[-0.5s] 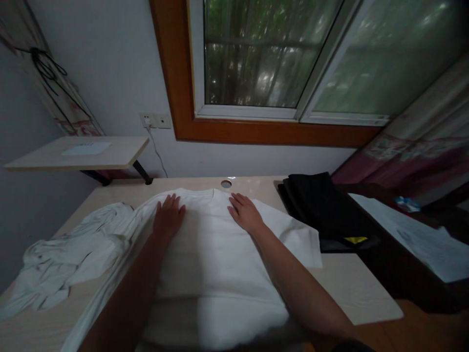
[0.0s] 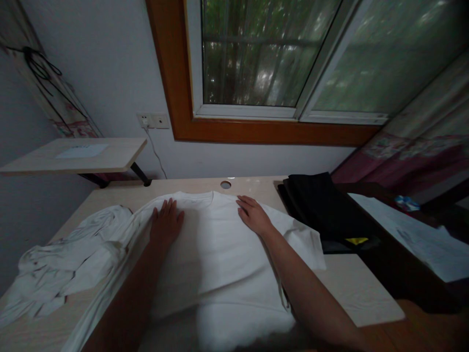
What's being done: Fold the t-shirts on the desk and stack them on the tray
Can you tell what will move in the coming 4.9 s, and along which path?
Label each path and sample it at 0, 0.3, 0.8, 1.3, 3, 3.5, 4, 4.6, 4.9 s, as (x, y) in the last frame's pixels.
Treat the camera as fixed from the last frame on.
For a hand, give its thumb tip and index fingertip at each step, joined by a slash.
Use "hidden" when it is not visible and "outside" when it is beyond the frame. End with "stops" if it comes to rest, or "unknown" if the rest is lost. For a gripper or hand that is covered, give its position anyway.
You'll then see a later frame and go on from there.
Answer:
left hand: (181, 213)/(177, 202) (181, 213)/(177, 202) (181, 211)/(177, 201) (177, 210)/(177, 200) (171, 208)/(169, 199) stops
right hand: (240, 209)/(236, 201) (241, 208)/(235, 201) (241, 208)/(236, 202) (241, 208)/(236, 201) (239, 204)/(234, 197) (241, 204)/(237, 197) (278, 223)/(269, 215) (274, 228)/(266, 226) (269, 245)/(267, 238)

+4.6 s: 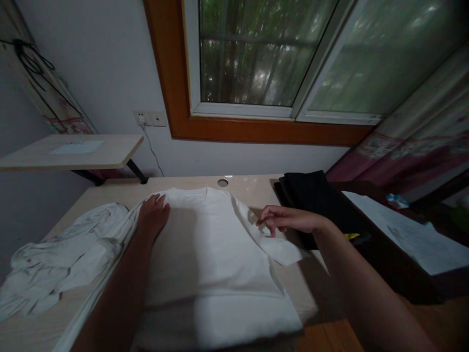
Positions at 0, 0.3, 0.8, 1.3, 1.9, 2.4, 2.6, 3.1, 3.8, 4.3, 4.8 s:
left hand: (166, 205)/(165, 197) (166, 205)/(165, 197) (167, 203)/(166, 195) (170, 202)/(172, 193) (205, 225)/(213, 215) (208, 231)/(215, 215) (208, 231)/(216, 215) (203, 216)/(205, 205) (193, 215)/(201, 206) (196, 215)/(202, 209) (196, 219)/(207, 215)
right hand: (269, 224)/(262, 222) (264, 241)/(263, 235) (269, 211)/(268, 209) (280, 186)/(281, 182) (246, 221)/(235, 208) (268, 252)/(260, 236) (268, 262)/(256, 237) (246, 257)/(243, 256) (253, 228)/(251, 227) (260, 258)/(248, 234) (265, 251)/(253, 234)

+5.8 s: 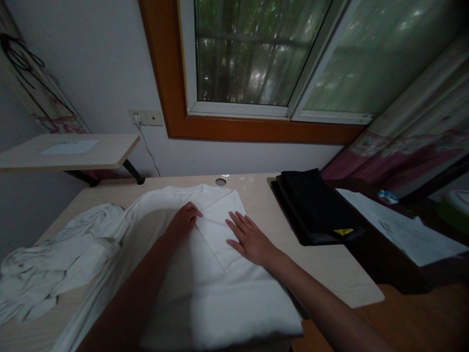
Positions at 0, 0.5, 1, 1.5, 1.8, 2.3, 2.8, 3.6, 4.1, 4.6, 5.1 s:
white t-shirt: (199, 257) (199, 257) (198, 257) (199, 257) (199, 257) (198, 258) (197, 258) (203, 259) (209, 259) (208, 258) (207, 256)
left hand: (193, 217)/(202, 218) (196, 215)/(202, 215) (202, 220)/(206, 210) (202, 221)/(206, 209) (202, 222)/(207, 209) (202, 222)/(206, 209) (202, 222)/(206, 209) (200, 220)/(203, 208) (188, 213)/(186, 202) (183, 204)/(181, 194) (177, 202)/(176, 192)
right hand: (230, 242)/(227, 221) (230, 221)/(233, 207) (221, 212)/(227, 198) unknown

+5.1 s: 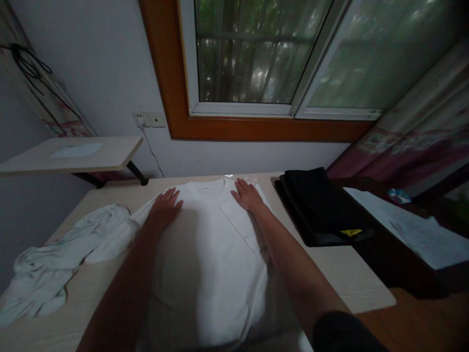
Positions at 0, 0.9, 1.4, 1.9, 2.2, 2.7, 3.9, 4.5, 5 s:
left hand: (180, 202)/(179, 192) (178, 207)/(177, 196) (178, 205)/(176, 194) (178, 206)/(180, 197) (192, 203)/(190, 192) (181, 199)/(178, 189) (181, 204)/(181, 195) (164, 230)/(167, 222) (123, 227)/(124, 220)
right hand: (233, 192)/(235, 184) (243, 196)/(242, 188) (246, 196)/(244, 188) (246, 196)/(245, 188) (246, 196)/(245, 188) (246, 196)/(245, 188) (227, 208)/(229, 197) (231, 209)/(231, 197) (238, 208)/(236, 197)

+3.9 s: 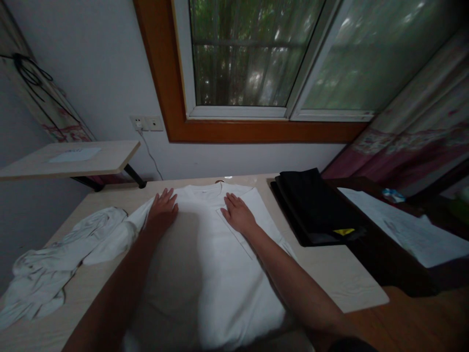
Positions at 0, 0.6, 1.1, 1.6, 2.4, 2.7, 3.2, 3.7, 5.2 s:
left hand: (178, 206)/(178, 197) (161, 232)/(164, 224) (120, 230)/(122, 223) (116, 212)/(114, 212) unknown
right hand: (223, 210)/(225, 198) (227, 210)/(227, 199) (233, 209)/(232, 199) (234, 209)/(233, 199) (234, 209)/(232, 199) (234, 209)/(232, 199) (232, 209)/(228, 203) (198, 220)/(201, 216) (186, 253)/(179, 249)

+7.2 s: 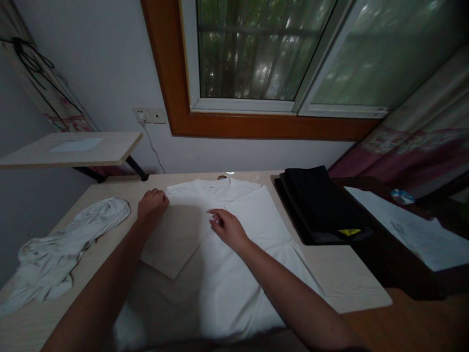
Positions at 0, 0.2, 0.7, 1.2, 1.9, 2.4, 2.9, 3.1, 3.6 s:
left hand: (165, 197)/(164, 199) (162, 197)/(161, 199) (166, 189)/(167, 190) (166, 190)/(165, 191) (165, 189)/(165, 191) (167, 188)/(172, 187) (184, 203)/(183, 193) stops
right hand: (213, 222)/(208, 214) (212, 223)/(207, 215) (212, 221)/(204, 215) (211, 222)/(205, 214) (211, 222)/(204, 217) (211, 223)/(204, 216) (212, 223)/(205, 217) (212, 224)/(205, 217) (222, 212)/(215, 205)

